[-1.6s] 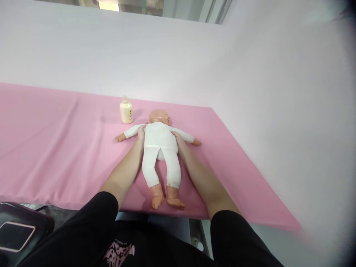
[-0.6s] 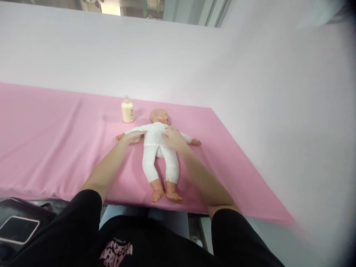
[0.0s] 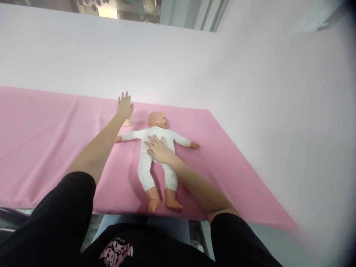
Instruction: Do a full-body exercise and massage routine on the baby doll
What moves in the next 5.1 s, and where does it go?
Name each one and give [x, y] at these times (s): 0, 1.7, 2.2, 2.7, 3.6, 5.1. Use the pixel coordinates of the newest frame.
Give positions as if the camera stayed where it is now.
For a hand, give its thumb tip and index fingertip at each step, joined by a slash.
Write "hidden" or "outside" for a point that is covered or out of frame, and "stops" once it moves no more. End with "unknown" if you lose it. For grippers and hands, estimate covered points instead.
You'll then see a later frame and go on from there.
left hand: [134, 104]/[132, 97] [155, 118]/[154, 113] [152, 117]/[157, 112] [154, 118]/[153, 112] [155, 120]/[155, 111] [156, 120]/[156, 111]
right hand: [148, 150]/[145, 142] [165, 116]/[157, 117] unknown

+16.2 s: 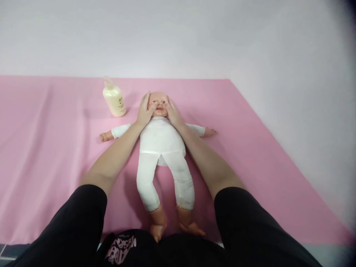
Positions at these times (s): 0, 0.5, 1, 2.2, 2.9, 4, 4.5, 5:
left hand: [155, 103]/[152, 91] [156, 104]/[152, 91] [158, 105]/[152, 91] [149, 99]/[151, 92] [145, 98]/[149, 95] [144, 97]/[148, 97] [159, 106]/[153, 94] [153, 102]/[153, 93]
right hand: [164, 99]/[164, 95] [162, 101]/[166, 93] [165, 99]/[165, 94] [170, 96]/[165, 93] [170, 96]/[162, 102] [169, 98]/[163, 99] [168, 99]/[162, 98] [170, 98]/[163, 95]

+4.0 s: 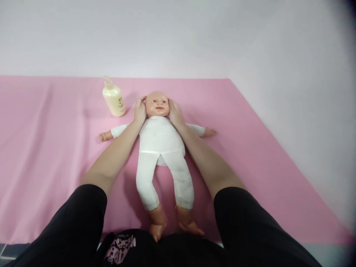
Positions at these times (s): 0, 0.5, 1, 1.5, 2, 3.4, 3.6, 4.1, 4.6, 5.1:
left hand: [144, 97]/[147, 97] [159, 106]/[153, 94] [153, 102]/[152, 93] [144, 97]/[145, 96] [158, 106]/[152, 94] [147, 98]/[147, 96] [150, 101]/[149, 95] [160, 108]/[152, 93] [156, 105]/[152, 93] [155, 103]/[152, 92]
right hand: [169, 97]/[162, 99] [168, 98]/[162, 98] [169, 97]/[163, 95] [167, 99]/[162, 98] [163, 101]/[163, 95] unknown

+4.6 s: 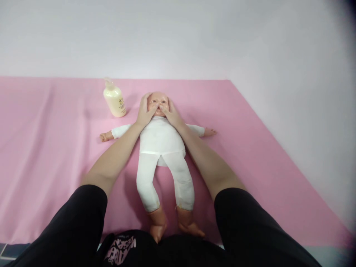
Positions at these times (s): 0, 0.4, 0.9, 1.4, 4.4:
left hand: [157, 105]/[152, 93] [155, 104]/[152, 93] [153, 101]/[152, 93] [149, 99]/[150, 94] [146, 98]/[150, 95]

